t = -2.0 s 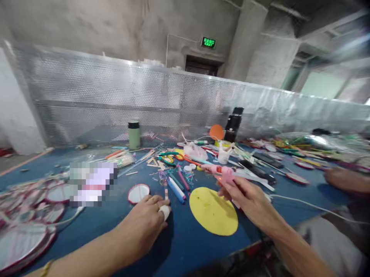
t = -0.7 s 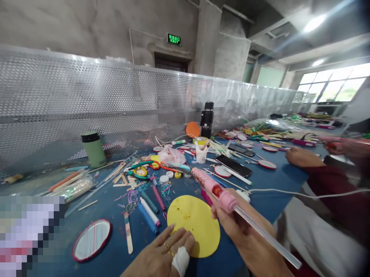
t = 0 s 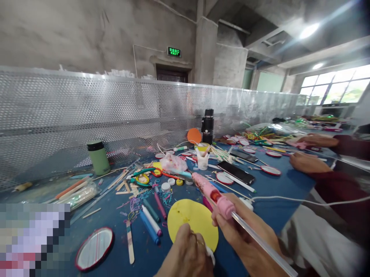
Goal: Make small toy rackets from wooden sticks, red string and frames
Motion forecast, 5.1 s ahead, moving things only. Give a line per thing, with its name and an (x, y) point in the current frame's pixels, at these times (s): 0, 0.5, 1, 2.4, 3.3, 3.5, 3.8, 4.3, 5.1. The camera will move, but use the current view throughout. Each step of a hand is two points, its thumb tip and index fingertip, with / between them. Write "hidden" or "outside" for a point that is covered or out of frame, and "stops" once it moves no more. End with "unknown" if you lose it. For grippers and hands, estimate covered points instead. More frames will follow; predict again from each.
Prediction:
pink hot glue gun: (216, 197) (217, 198) (212, 196) (214, 188) (218, 192) (221, 191) (219, 192) (218, 191) (231, 192)
yellow round mat: (193, 225) (192, 227) (184, 206) (200, 260) (199, 253) (199, 253) (199, 253) (199, 253) (194, 232)
dark teal marker: (151, 210) (151, 210) (151, 210) (151, 210) (141, 207) (139, 206) (136, 205) (137, 200) (136, 209)
dark pink marker: (160, 205) (160, 205) (160, 205) (160, 205) (148, 203) (145, 202) (141, 201) (141, 196) (140, 204)
left hand: (203, 249)/(198, 248) (206, 260)/(201, 255) (183, 234)/(182, 234) (165, 252)/(173, 260) unknown
right hand: (217, 209)/(218, 217) (218, 211)/(219, 216) (214, 205)/(216, 220) (212, 201)/(210, 199) (217, 206)/(216, 208) (218, 205)/(217, 206) (217, 206)/(216, 210) (217, 205)/(216, 207) (228, 204)/(225, 211)

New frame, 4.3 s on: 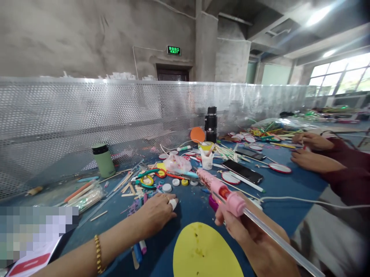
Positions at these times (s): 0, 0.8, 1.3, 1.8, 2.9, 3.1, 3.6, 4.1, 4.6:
pink hot glue gun: (224, 194) (237, 194) (226, 194) (208, 198) (141, 192) (147, 191) (159, 190) (157, 193) (168, 183)
yellow round mat: (206, 255) (200, 236) (187, 214) (188, 204) hidden hidden hidden hidden (168, 208)
blue marker: (138, 251) (138, 251) (138, 251) (138, 251) (138, 251) (138, 251) (138, 251) (126, 246) hidden
white marker with purple tip: (143, 245) (143, 245) (143, 245) (143, 245) (143, 245) (143, 245) (143, 245) (122, 232) (138, 227)
dark teal marker: (142, 202) (141, 212) stops
dark pink marker: (146, 199) (145, 207) (145, 207) (145, 207) (145, 207) (145, 207) (145, 207) (148, 209) (139, 205)
left hand: (175, 214)/(177, 205) (198, 269)/(193, 263) (183, 241)/(181, 244) (186, 224)/(185, 226) (92, 261)/(96, 244) (109, 268)/(115, 261) (130, 216)/(126, 221) (141, 217)/(136, 218) (153, 250)/(147, 252)
right hand: (223, 208)/(222, 210) (234, 207)/(232, 214) (225, 206)/(226, 210) (212, 212)/(213, 223) (138, 208)/(138, 198) unknown

